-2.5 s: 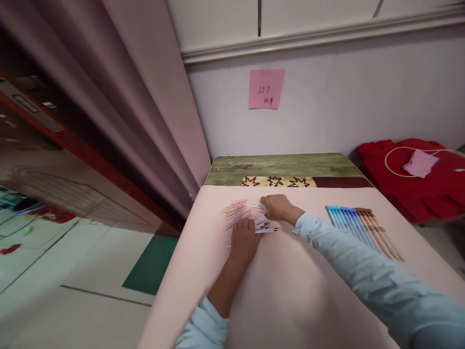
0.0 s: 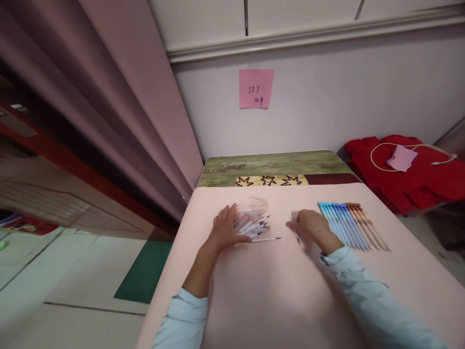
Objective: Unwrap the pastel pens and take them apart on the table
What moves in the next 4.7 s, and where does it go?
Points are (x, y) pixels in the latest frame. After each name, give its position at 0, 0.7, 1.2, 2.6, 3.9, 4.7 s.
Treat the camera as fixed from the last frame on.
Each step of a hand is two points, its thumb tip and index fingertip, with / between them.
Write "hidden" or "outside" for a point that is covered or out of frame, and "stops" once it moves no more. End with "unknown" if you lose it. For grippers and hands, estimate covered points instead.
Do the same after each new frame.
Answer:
single white pen refill: (295, 230) (272, 243) stops
left hand: (249, 240)/(236, 205) (257, 233)/(238, 206) (246, 217)/(234, 204) (228, 208)/(232, 206) (225, 282)/(217, 266) (230, 280)/(219, 267)
right hand: (289, 220)/(298, 222) (258, 196)/(258, 198) (261, 200)/(259, 201) (259, 200)/(253, 200) (262, 200)/(259, 200) (321, 251)/(315, 245)

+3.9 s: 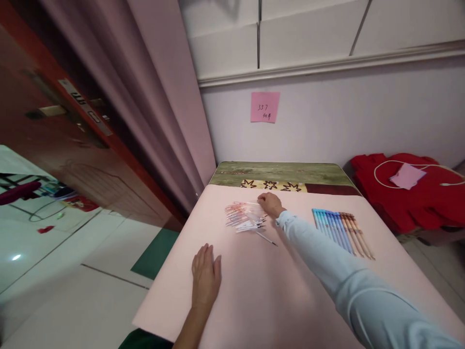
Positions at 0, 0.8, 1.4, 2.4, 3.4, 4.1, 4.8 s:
bunch of pastel pens: (341, 231) (341, 231) (341, 231) (336, 227) (317, 228) (306, 249) (292, 256)
left hand: (219, 259)/(215, 247) (223, 259)/(216, 248) (222, 259)/(216, 249) (221, 256)/(216, 247) (258, 249)/(261, 248) (283, 264)/(285, 246) (262, 253)/(265, 245)
right hand: (261, 201)/(259, 201) (302, 246)/(299, 242) (272, 232)/(271, 233) (350, 224)/(376, 229) (309, 237)/(325, 217) (309, 272)/(311, 235) (304, 278)/(301, 258)

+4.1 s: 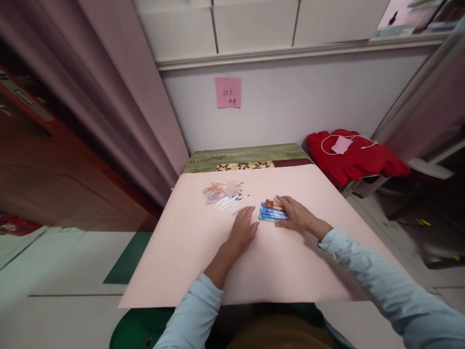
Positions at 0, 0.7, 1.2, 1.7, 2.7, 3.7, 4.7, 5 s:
bunch of pastel pens: (275, 210) (265, 219) (267, 224) (268, 224) (267, 221) (276, 220) (284, 214) (271, 225)
left hand: (256, 224)/(257, 209) (239, 219)/(241, 213) (267, 228)/(266, 214) (258, 229)/(260, 217) (255, 220)/(256, 222) (265, 216)/(265, 221) (242, 223)/(245, 224) (232, 224)/(226, 211)
right hand: (277, 225)/(277, 198) (274, 230)/(271, 217) (273, 234)/(269, 218) (282, 235)/(278, 221) (279, 221)/(274, 216) (288, 225)/(285, 219) (285, 225)/(287, 222) (270, 238)/(272, 234)

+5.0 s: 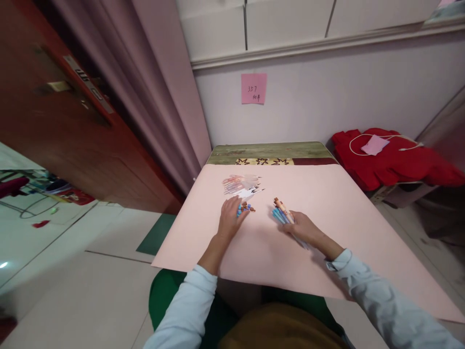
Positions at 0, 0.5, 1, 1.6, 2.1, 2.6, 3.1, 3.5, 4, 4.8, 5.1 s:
bunch of pastel pens: (286, 217) (272, 214) (263, 223) (271, 220) (272, 213) (281, 207) (281, 209) (282, 209) (285, 210) (291, 214) (291, 214)
handful of blue and brown pen caps: (246, 207) (246, 206) (241, 204) (241, 204) (249, 204) (249, 200) (246, 198) (250, 197) (250, 197) (245, 199) (245, 199)
peach pen: hidden hidden hidden hidden hidden hidden (273, 209) (270, 220) (270, 220) (260, 214) (253, 217)
left hand: (248, 212)/(242, 200) (253, 208)/(233, 198) (255, 215)/(257, 218) (256, 199)/(260, 205) (254, 206)/(238, 195) (256, 202)/(237, 191) (245, 207)/(240, 196) (251, 197)/(252, 196) (248, 188)/(249, 188) (250, 215)/(249, 213) (251, 212)/(251, 208)
right hand: (283, 228)/(286, 225) (265, 220)/(266, 217) (258, 229)/(255, 226) (266, 226)/(263, 223) (279, 221)/(279, 212) (281, 215)/(288, 203) (279, 216)/(284, 208) (290, 214)/(291, 211) (294, 217)/(292, 218) (270, 222)/(270, 224) (264, 222)/(260, 221)

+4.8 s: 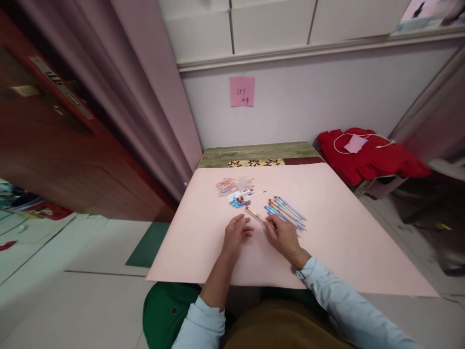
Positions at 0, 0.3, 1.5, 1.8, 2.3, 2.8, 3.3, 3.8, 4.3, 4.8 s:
peach pen: (257, 217) (251, 220) (252, 222) (252, 224) (253, 226) (257, 224) (257, 222) (257, 224) (258, 221) (263, 224)
left hand: (247, 218)/(245, 216) (248, 215)/(248, 211) (253, 219)/(253, 219) (253, 219)/(252, 220) (250, 220)/(254, 213) (254, 214)/(252, 216) (255, 214)/(240, 205) (254, 215)/(240, 205) (256, 214)/(241, 206) (246, 210)/(236, 205)
right hand: (267, 223)/(267, 225) (261, 224)/(257, 223) (260, 225)/(257, 230) (259, 226)/(258, 229) (256, 226)/(258, 233) (258, 229)/(261, 231) (264, 228)/(266, 231) (263, 227)/(264, 234) (264, 226)/(263, 226) (267, 227)/(267, 227)

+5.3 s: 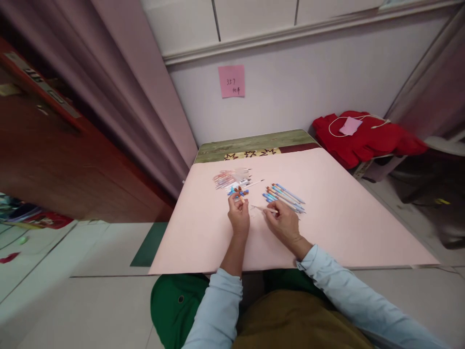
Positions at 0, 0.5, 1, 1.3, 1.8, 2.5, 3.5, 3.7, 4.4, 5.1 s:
peach pen top section: (240, 199) (232, 200) (230, 208) (230, 208) (230, 208) (230, 208) hidden hidden hidden hidden
peach pen: hidden hidden hidden hidden hidden (249, 217) (249, 219) (253, 217) (253, 211) (260, 212)
left hand: (248, 201)/(240, 194) (237, 203)/(230, 195) (226, 209)/(226, 203) (219, 209)/(218, 204) (236, 210)/(234, 205) (245, 210)/(245, 210) (246, 211)/(236, 199) (251, 209)/(238, 197) (246, 204)/(233, 196) (242, 204)/(231, 198)
right hand: (268, 210)/(269, 210) (270, 211)/(271, 211) (275, 208)/(276, 209) (283, 210)/(287, 210) (288, 204)/(290, 208) (257, 222)/(254, 231) (253, 222)/(258, 229) (254, 223)/(262, 224) (258, 214)/(259, 213) (264, 214)/(266, 215)

